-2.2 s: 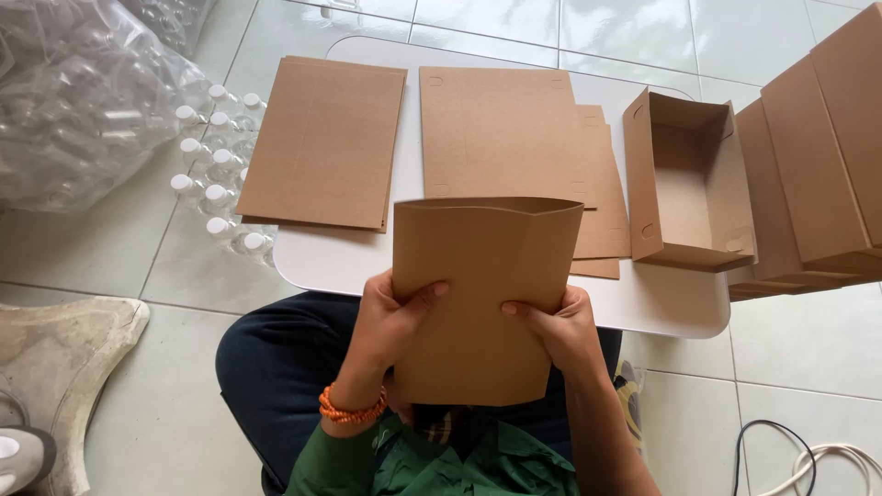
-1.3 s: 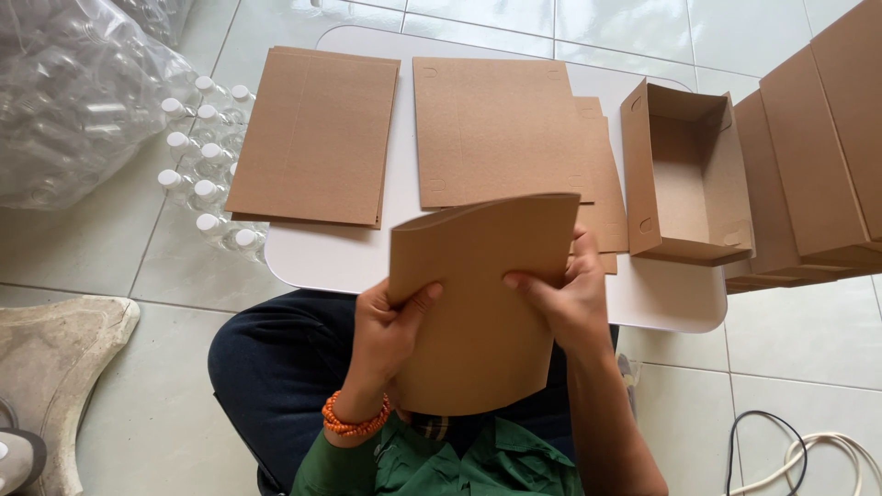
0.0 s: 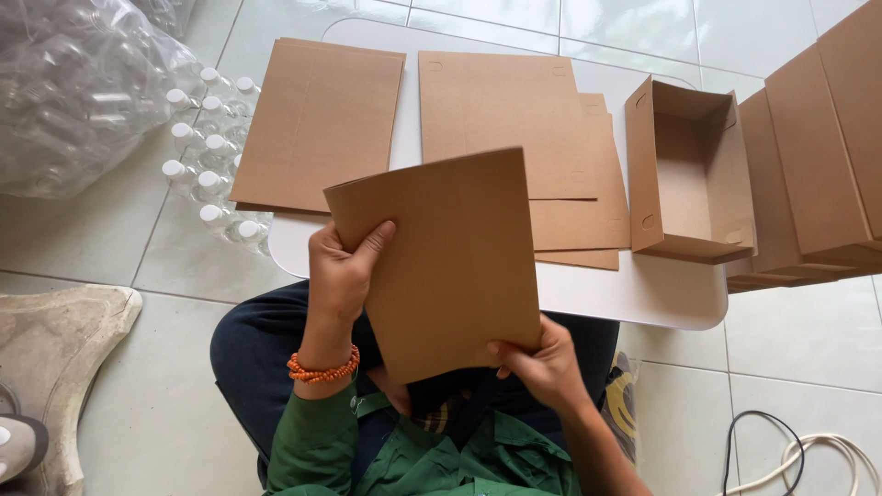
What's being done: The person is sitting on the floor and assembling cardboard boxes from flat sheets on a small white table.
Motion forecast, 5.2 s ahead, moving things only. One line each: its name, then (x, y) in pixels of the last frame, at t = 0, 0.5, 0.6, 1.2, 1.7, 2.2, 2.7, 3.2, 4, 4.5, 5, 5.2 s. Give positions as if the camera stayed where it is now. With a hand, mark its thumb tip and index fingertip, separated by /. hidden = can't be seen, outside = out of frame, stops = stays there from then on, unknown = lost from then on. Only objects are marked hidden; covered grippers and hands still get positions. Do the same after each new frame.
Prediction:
brown cardboard box sleeve: (444, 265) (485, 322) (494, 335) (461, 254) (474, 261) (426, 170) (356, 156) (371, 156) (360, 161) (361, 163) (366, 165) (353, 159)
open cardboard box tray: (689, 172) (689, 172) (689, 172) (689, 172) (689, 172) (689, 172) (689, 172) (687, 169) (566, 257) (558, 259) (562, 262) (566, 263)
left hand: (388, 228)/(387, 227) (461, 271)/(454, 288) (466, 278)/(458, 297) (398, 250)/(400, 266) (403, 225)/(386, 179) (395, 210)/(345, 176) (333, 206)/(284, 178) (361, 199)/(296, 186) (352, 197)/(291, 195) (357, 203)/(290, 195) (361, 206)/(295, 200) (349, 201)/(288, 194)
right hand: (493, 348)/(495, 334) (512, 317)/(526, 312) (525, 298)/(544, 291) (571, 279)/(570, 228) (549, 345)/(535, 239) (579, 201)/(568, 188) (709, 204)/(746, 194) (640, 235)/(698, 248) (619, 361)/(657, 344) (605, 368)/(641, 333) (594, 371)/(624, 318) (606, 366)/(640, 319)

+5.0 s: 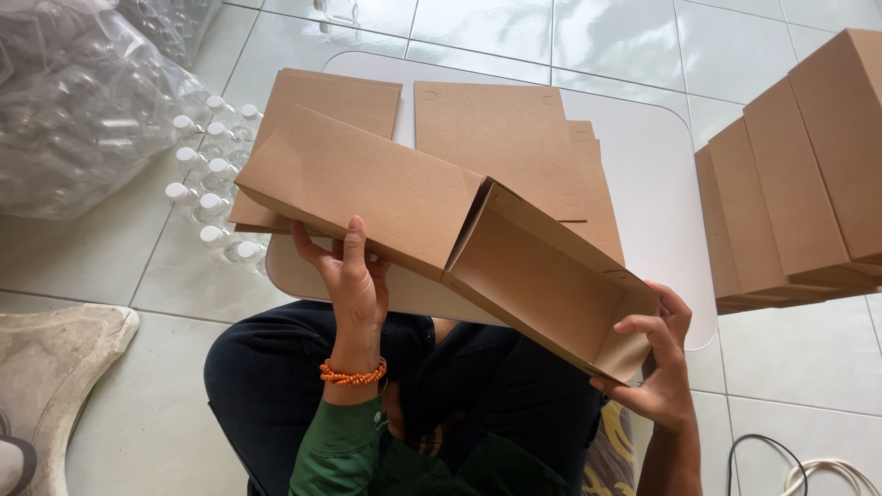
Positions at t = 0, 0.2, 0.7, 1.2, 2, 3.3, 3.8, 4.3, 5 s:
brown cardboard box sleeve: (364, 187) (352, 182) (363, 176) (370, 178) (368, 183) (358, 206) (354, 207) (351, 208) (345, 211)
open cardboard box tray: (551, 281) (555, 282) (561, 283) (562, 287) (556, 262) (556, 238) (549, 233) stops
left hand: (359, 227)/(295, 220) (347, 222)/(289, 214) (352, 222)/(296, 202) (363, 225)/(299, 199) (373, 228)/(297, 208) (374, 242)/(295, 246) (369, 246)/(293, 252) (365, 246)/(286, 252) (358, 249)/(279, 258)
right hand: (587, 389)/(615, 336) (598, 384)/(630, 338) (637, 387)/(644, 334) (624, 377)/(650, 330) (630, 318)/(649, 307) (492, 270)/(500, 270) (484, 273)/(491, 267) (483, 273)/(488, 271) (478, 279)/(485, 274)

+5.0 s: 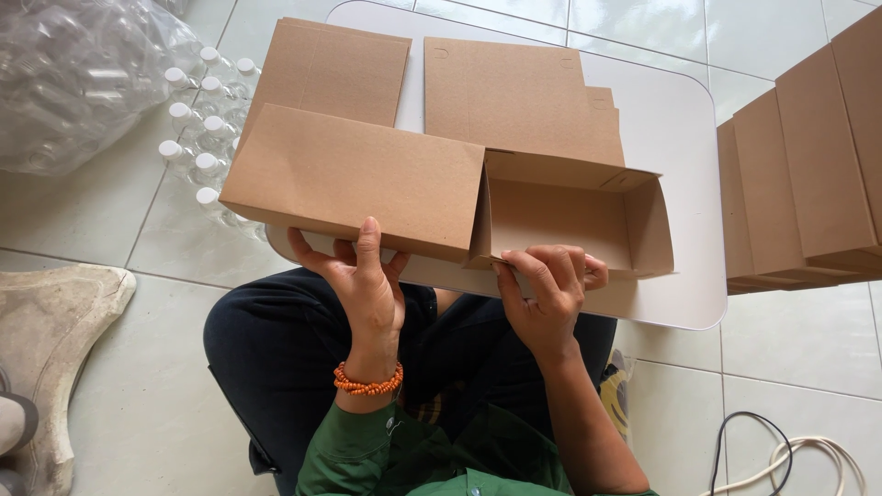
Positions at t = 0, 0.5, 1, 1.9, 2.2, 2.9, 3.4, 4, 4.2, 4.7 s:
brown cardboard box sleeve: (357, 180) (365, 181) (373, 180) (448, 199) (463, 205) (496, 237) (518, 258) (567, 295) (676, 347) (740, 419)
open cardboard box tray: (575, 216) (579, 223) (579, 230) (570, 248) hidden hidden hidden (483, 239) (608, 310) hidden
left hand: (370, 221)/(286, 227) (380, 225)/(294, 232) (398, 233)/(300, 231) (461, 259)/(359, 242) (476, 278)/(378, 250) (372, 258)/(374, 220) (394, 263)/(397, 225) (464, 298)/(473, 233) (443, 272)/(429, 206) (396, 250)/(389, 219)
right hand: (493, 259)/(502, 254) (492, 255)/(498, 251) (561, 283)/(620, 241) (590, 304)/(570, 234) (566, 296)/(571, 245) (605, 289)/(611, 242) (609, 355)/(677, 261) (649, 354)/(663, 303) (728, 396)/(727, 356) (796, 492)/(786, 467)

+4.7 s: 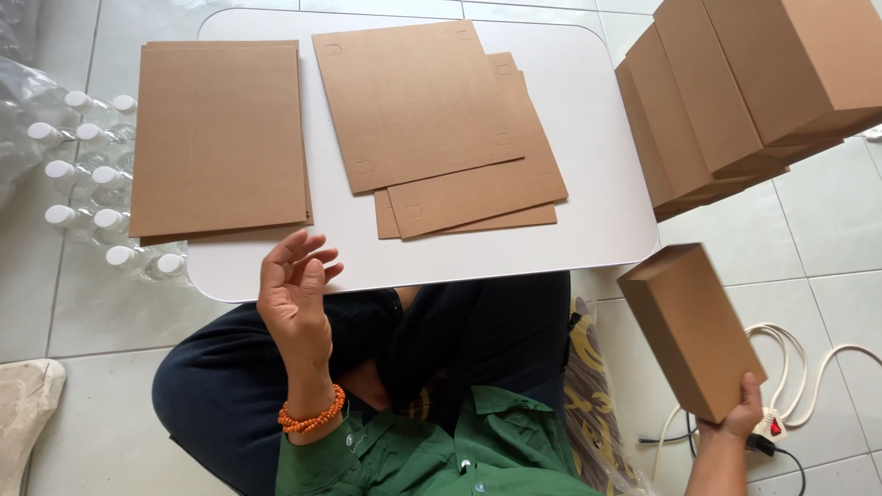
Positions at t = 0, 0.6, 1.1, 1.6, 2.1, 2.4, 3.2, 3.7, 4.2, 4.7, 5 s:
brown cardboard box sleeve: (692, 331) (637, 314) (640, 313) (636, 299) (628, 294) (645, 282) stops
flat cardboard tray blank with flaps: (415, 103) (415, 103) (415, 103) (415, 103) (415, 103) (415, 103) (429, 120) (544, 10) (458, 168) (458, 172) (447, 168)
left hand: (320, 265)/(304, 235) (314, 264)/(300, 239) (313, 264)/(297, 240) (314, 261)/(299, 237) (316, 264)/(299, 239) (324, 268)/(304, 236) (388, 157)/(356, 133) (385, 146)/(353, 107) (347, 210)/(323, 175) (529, 265)/(494, 209) (510, 286)/(488, 201)
right hand: (751, 379)/(740, 359) (671, 341)/(673, 351) (671, 330)/(671, 345) (662, 306)/(660, 319) (655, 292)/(651, 307) (705, 299)/(717, 311) (507, 140)/(533, 122) (626, 88)/(647, 69) (498, 251)/(484, 252) (545, 209)/(538, 176) (520, 244)/(514, 203)

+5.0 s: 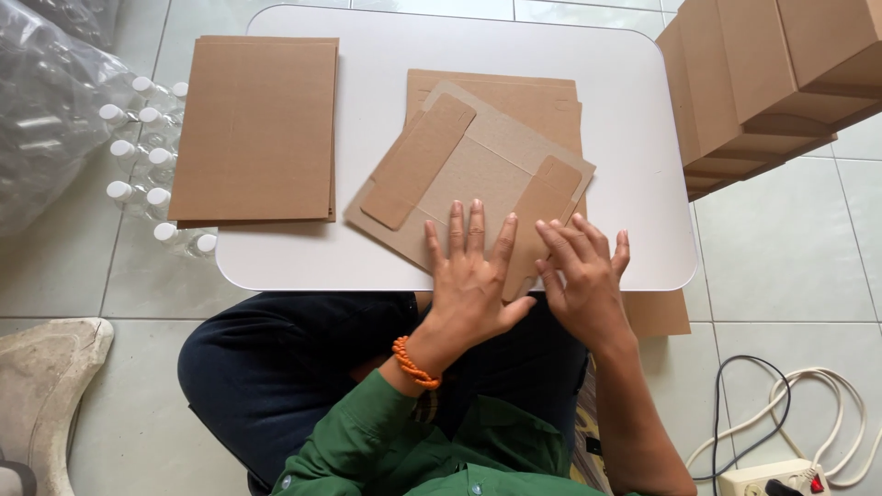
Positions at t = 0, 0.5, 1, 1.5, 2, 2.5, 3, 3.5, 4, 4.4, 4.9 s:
left hand: (526, 304)/(511, 219) (410, 292)/(450, 227) (485, 299)/(471, 233) (491, 293)/(478, 231) (498, 271)/(492, 265) (494, 268)/(494, 273) (494, 272)/(499, 275) (490, 285)/(474, 262) (455, 287)/(397, 233) (462, 289)/(444, 220) (455, 248)/(454, 232)
right hand: (540, 264)/(537, 223) (538, 263)/(550, 220) (521, 287)/(541, 236) (520, 289)/(542, 235) (520, 273)/(542, 240) (529, 273)/(547, 252) (515, 276)/(522, 257) (516, 271)/(512, 269) (513, 275)/(506, 272) (514, 274)/(507, 270) (512, 263)/(530, 254)

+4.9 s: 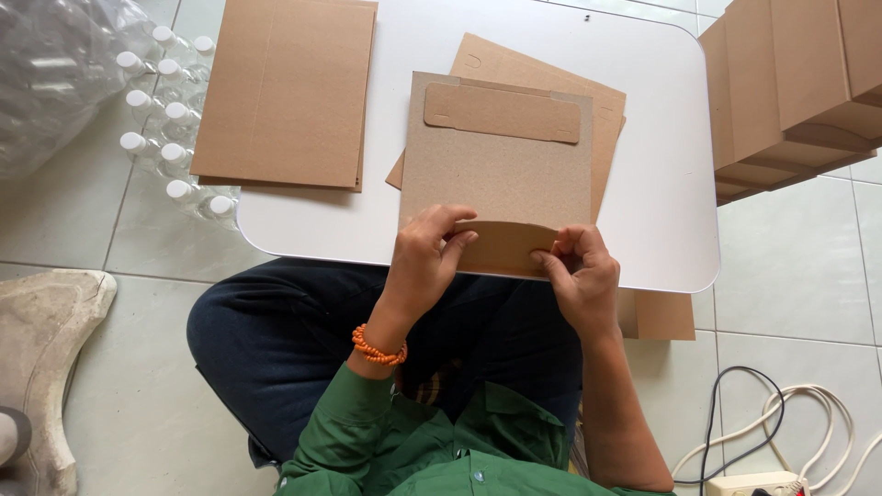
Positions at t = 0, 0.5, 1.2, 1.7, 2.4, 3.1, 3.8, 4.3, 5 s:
flat cardboard tray blank with flaps: (498, 174) (494, 173) (495, 182) (496, 185) (492, 184) (489, 196) (502, 177) (565, 181) (559, 202)
left hand: (477, 232)/(479, 215) (470, 237)/(463, 206) (462, 235)/(462, 186) (465, 224)/(458, 193) (506, 278)/(522, 260) (487, 275)/(496, 277) (407, 188)/(418, 191) (494, 233)/(493, 177) (511, 295)/(532, 228)
right hand: (532, 252)/(551, 244) (531, 240)/(571, 222) (533, 234)/(571, 223) (536, 242)/(569, 227) (602, 201)/(600, 202) (517, 169)/(537, 113) (586, 161)/(594, 128) (525, 278)/(529, 239) (623, 267)/(645, 245)

